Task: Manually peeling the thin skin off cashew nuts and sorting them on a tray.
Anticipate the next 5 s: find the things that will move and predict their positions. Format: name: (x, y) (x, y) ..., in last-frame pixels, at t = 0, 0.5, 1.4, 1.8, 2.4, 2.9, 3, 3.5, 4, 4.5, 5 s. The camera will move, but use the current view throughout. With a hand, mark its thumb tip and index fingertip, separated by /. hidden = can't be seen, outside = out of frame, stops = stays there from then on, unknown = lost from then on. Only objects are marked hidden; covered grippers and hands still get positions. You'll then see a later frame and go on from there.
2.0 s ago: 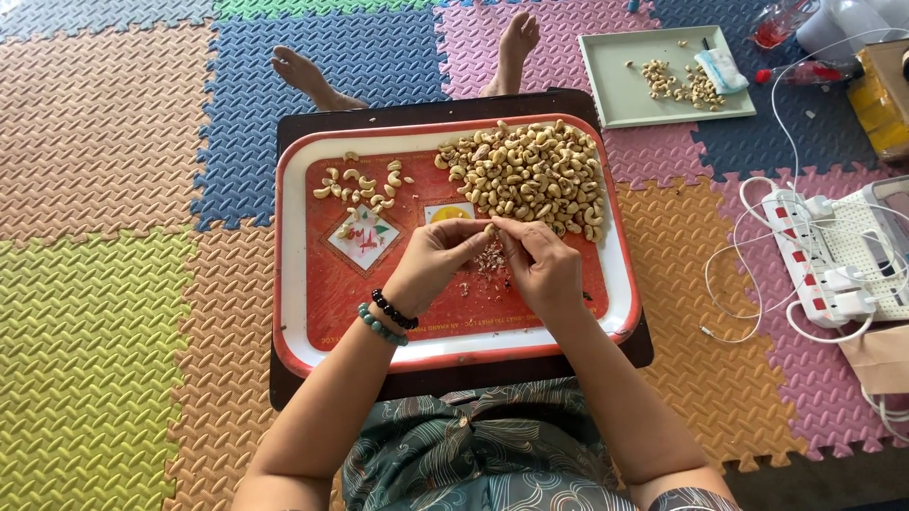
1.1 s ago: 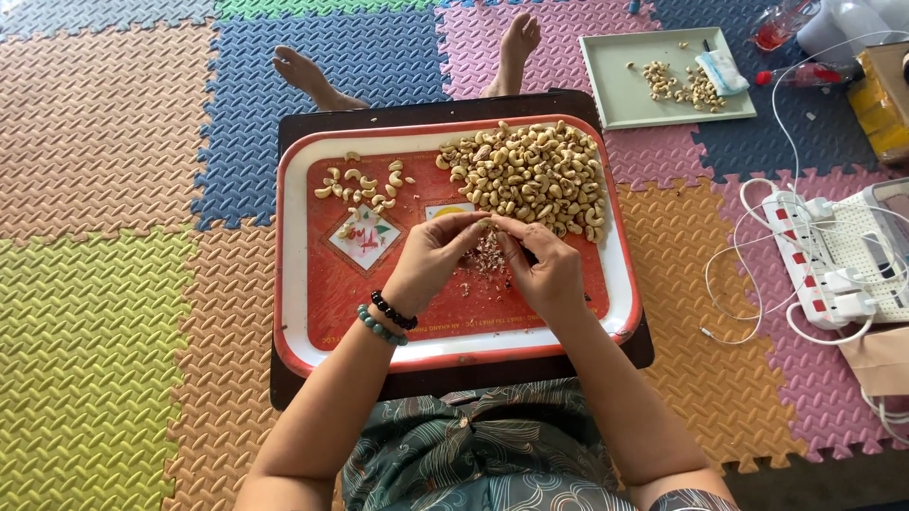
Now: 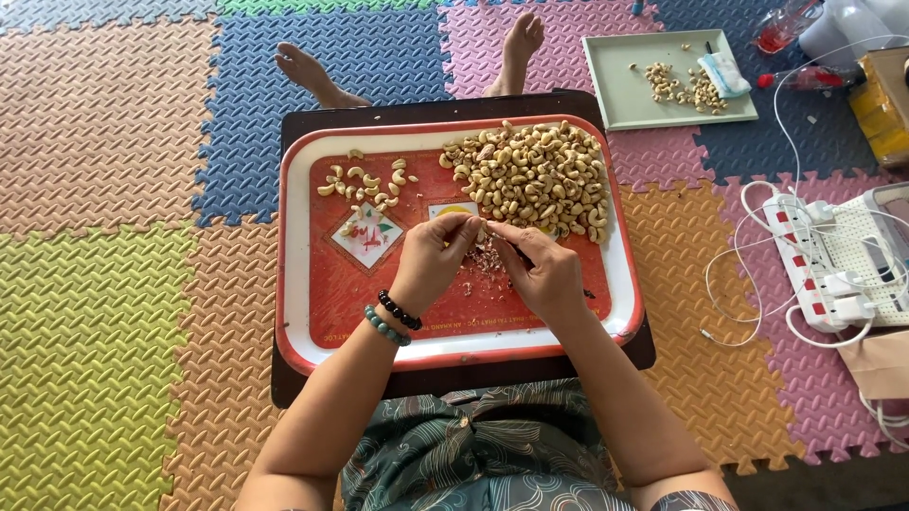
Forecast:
cashew nut: (483, 227) (475, 227) (490, 222) (485, 222) (486, 225) (489, 221) (489, 223) (488, 228) (489, 222) (486, 225) (444, 217)
left hand: (475, 219)/(480, 229) (470, 215)/(473, 213) (474, 219)/(475, 211) (473, 218)/(475, 212) (477, 220)/(482, 217) (481, 223)/(488, 218) (483, 224)/(488, 219) (483, 224)/(486, 224) (483, 225)/(486, 223) (478, 221)/(479, 217) (424, 196)/(425, 191)
right hand: (493, 242)/(491, 225) (487, 247)/(481, 228) (494, 239)/(493, 220) (502, 235)/(498, 214) (495, 242)/(490, 228) (499, 240)/(495, 220) (499, 240)/(495, 220) (494, 239)/(491, 219) (508, 235)/(500, 220) (497, 239)/(492, 224) (511, 232)/(505, 223)

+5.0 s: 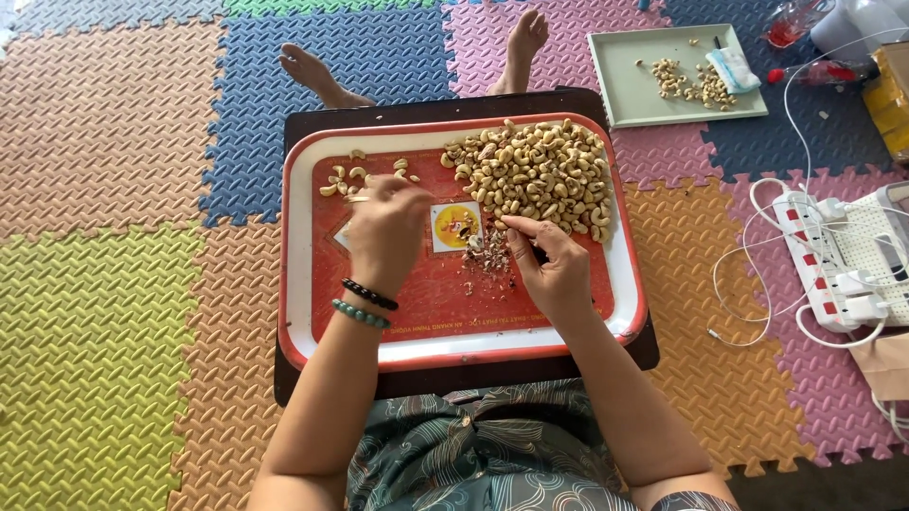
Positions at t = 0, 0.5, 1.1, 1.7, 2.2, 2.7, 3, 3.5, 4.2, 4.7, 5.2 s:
cashew nut: (445, 217) (405, 210) stops
left hand: (425, 197)/(426, 192) (475, 230)/(478, 221) (477, 233)/(480, 221) (482, 235)/(482, 222) (482, 237)/(484, 225) (481, 242)/(477, 207) (485, 241)/(474, 205) (486, 240)/(474, 205) (482, 247)/(474, 205) (484, 247)/(474, 207) (488, 244)/(486, 218)
right hand: (511, 232)/(506, 222) (512, 232)/(506, 217) (496, 241)/(492, 220) (504, 236)/(495, 226) (501, 239)/(494, 229) (493, 244)/(490, 226) (497, 241)/(488, 228) (493, 243)/(487, 230) (494, 247)/(486, 235) (494, 245)/(486, 237) (499, 245)/(493, 233)

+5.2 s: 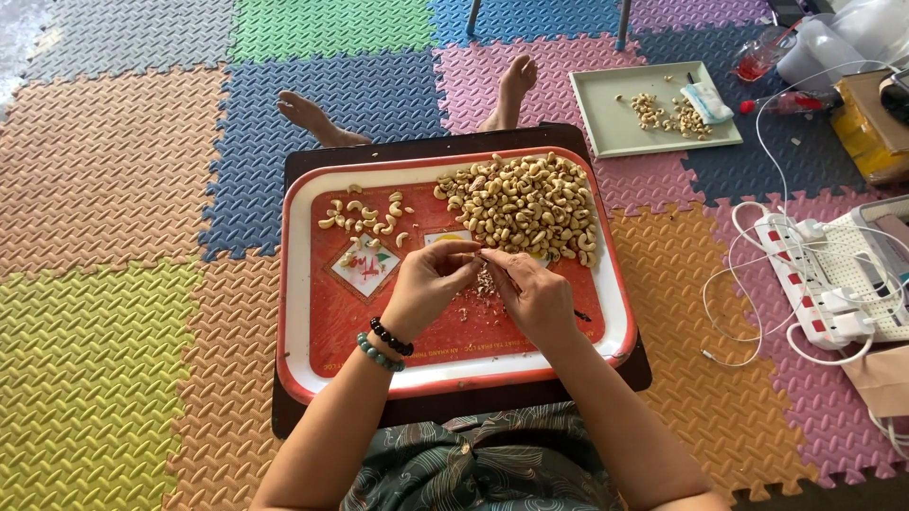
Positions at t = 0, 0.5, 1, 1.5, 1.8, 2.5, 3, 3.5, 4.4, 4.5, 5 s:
small black-handled peeling knife: (520, 285) (520, 284) (522, 283) (521, 284) (521, 284) (524, 283) (522, 283) (521, 283) (518, 285) (517, 286) (537, 274)
left hand: (480, 267)/(478, 242) (476, 261)/(478, 245) (469, 254)/(470, 248) (468, 252)/(468, 242) (472, 253)/(469, 241) (474, 253)/(469, 243) (475, 257)/(471, 248) (470, 253)/(473, 245) (469, 252)/(473, 252) (469, 253)/(475, 253) (391, 218)/(393, 194)
right hand: (492, 268)/(485, 256) (494, 262)/(487, 250) (493, 264)/(487, 249) (488, 264)/(484, 250) (491, 265)/(486, 250) (497, 261)/(488, 247) (489, 263)/(482, 252) (483, 267)/(481, 254) (481, 267)/(478, 253) (487, 267)/(480, 256) (513, 252)/(505, 242)

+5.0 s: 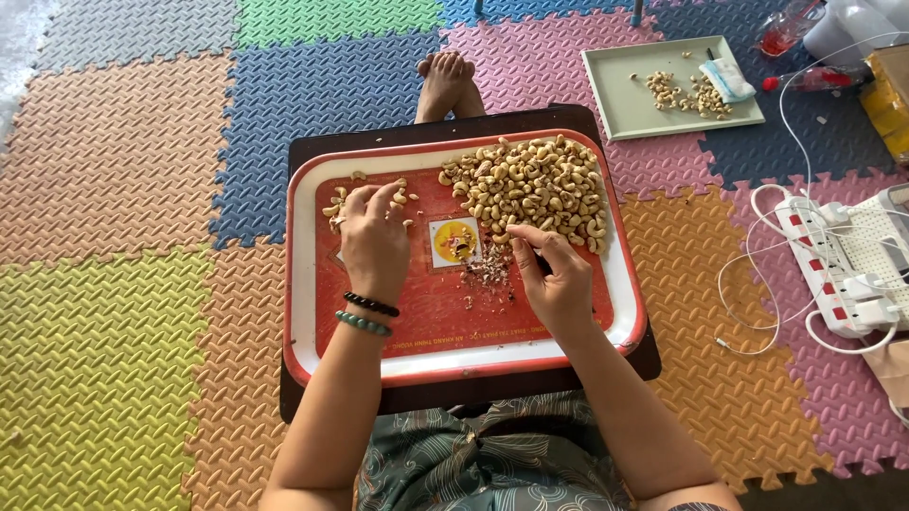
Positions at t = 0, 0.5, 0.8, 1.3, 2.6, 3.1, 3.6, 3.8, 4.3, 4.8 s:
small black-handled peeling knife: (543, 264) (538, 265) (525, 274) (525, 280) (506, 262) (521, 266) stops
left hand: (396, 209)/(397, 185) (445, 220)/(462, 194) (445, 208)/(453, 202) (445, 211)/(455, 192) (463, 244)/(460, 224) (468, 247)/(466, 234) (472, 250)/(468, 237) (472, 250)/(467, 236) (463, 244)/(464, 228) (456, 241)/(466, 231)
right hand: (518, 242)/(510, 232) (514, 246)/(507, 235) (498, 255)/(492, 244) (484, 269)/(476, 260) (468, 249)/(464, 228) (477, 252)/(468, 240) (479, 244)/(474, 231) (478, 249)/(473, 235) (475, 250)/(470, 235) (482, 248)/(476, 232)

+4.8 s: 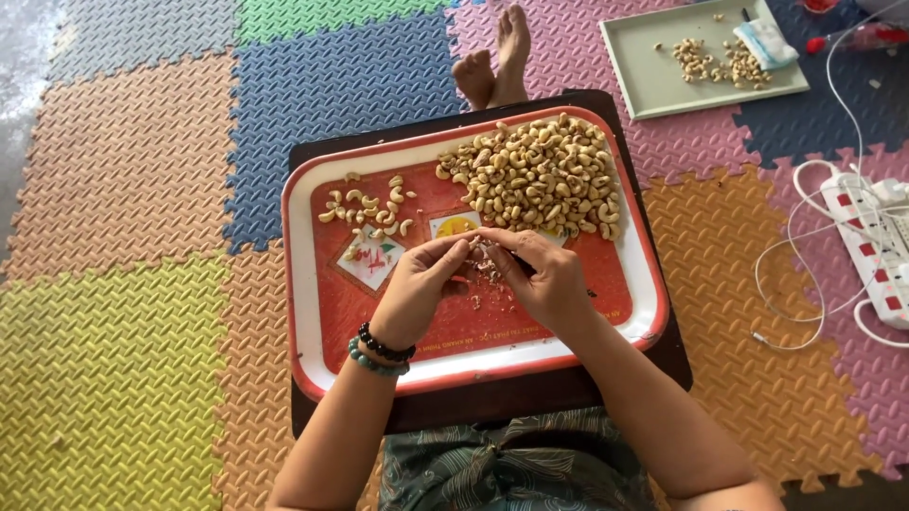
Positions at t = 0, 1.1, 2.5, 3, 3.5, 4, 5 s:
small black-handled peeling knife: (524, 265) (524, 266) (542, 253) (530, 262) (521, 268) (527, 268) (536, 264)
cashew nut: hidden hidden (475, 201) (482, 229) (475, 238) stops
left hand: (462, 243)/(475, 232) (464, 240)/(476, 231) (477, 210)/(476, 190) (479, 242)/(472, 225) (475, 252)/(469, 238) stops
right hand: (489, 250)/(481, 234) (489, 250)/(481, 238) (513, 229)/(508, 220) (491, 242)/(484, 223) (477, 254)/(474, 235) (490, 247)/(481, 238) (496, 241)/(485, 230)

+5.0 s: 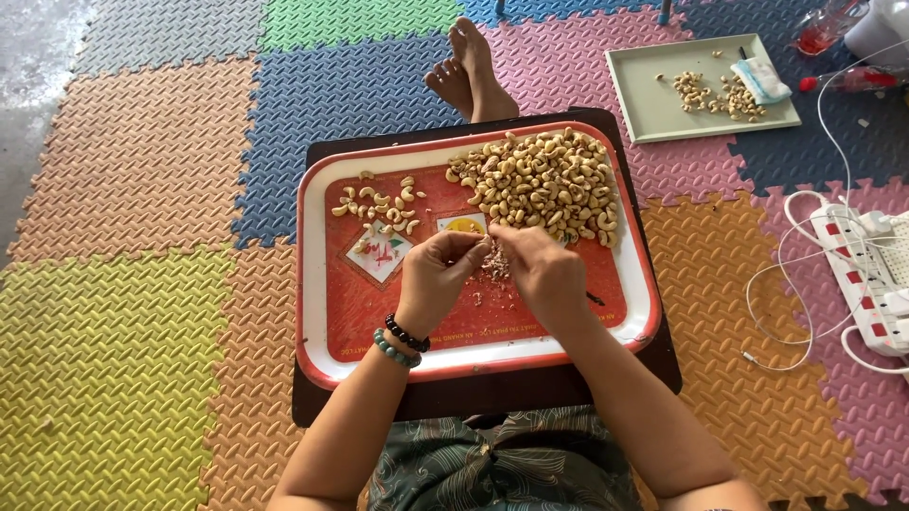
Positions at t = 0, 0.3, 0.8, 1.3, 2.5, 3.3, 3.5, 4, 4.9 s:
left hand: (487, 248)/(481, 239) (484, 250)/(479, 237) (483, 251)/(479, 223) (485, 255)/(481, 233) (486, 250)/(485, 240) (483, 250)/(483, 232) (484, 248)/(482, 226) (470, 241)/(473, 227) (465, 230)/(469, 223)
right hand: (505, 242)/(495, 231) (489, 244)/(483, 231) (490, 252)/(487, 230) (489, 257)/(484, 236) (496, 249)/(487, 238) (495, 248)/(491, 232) (492, 249)/(487, 234) (490, 251)/(486, 235) (520, 232)/(511, 222)

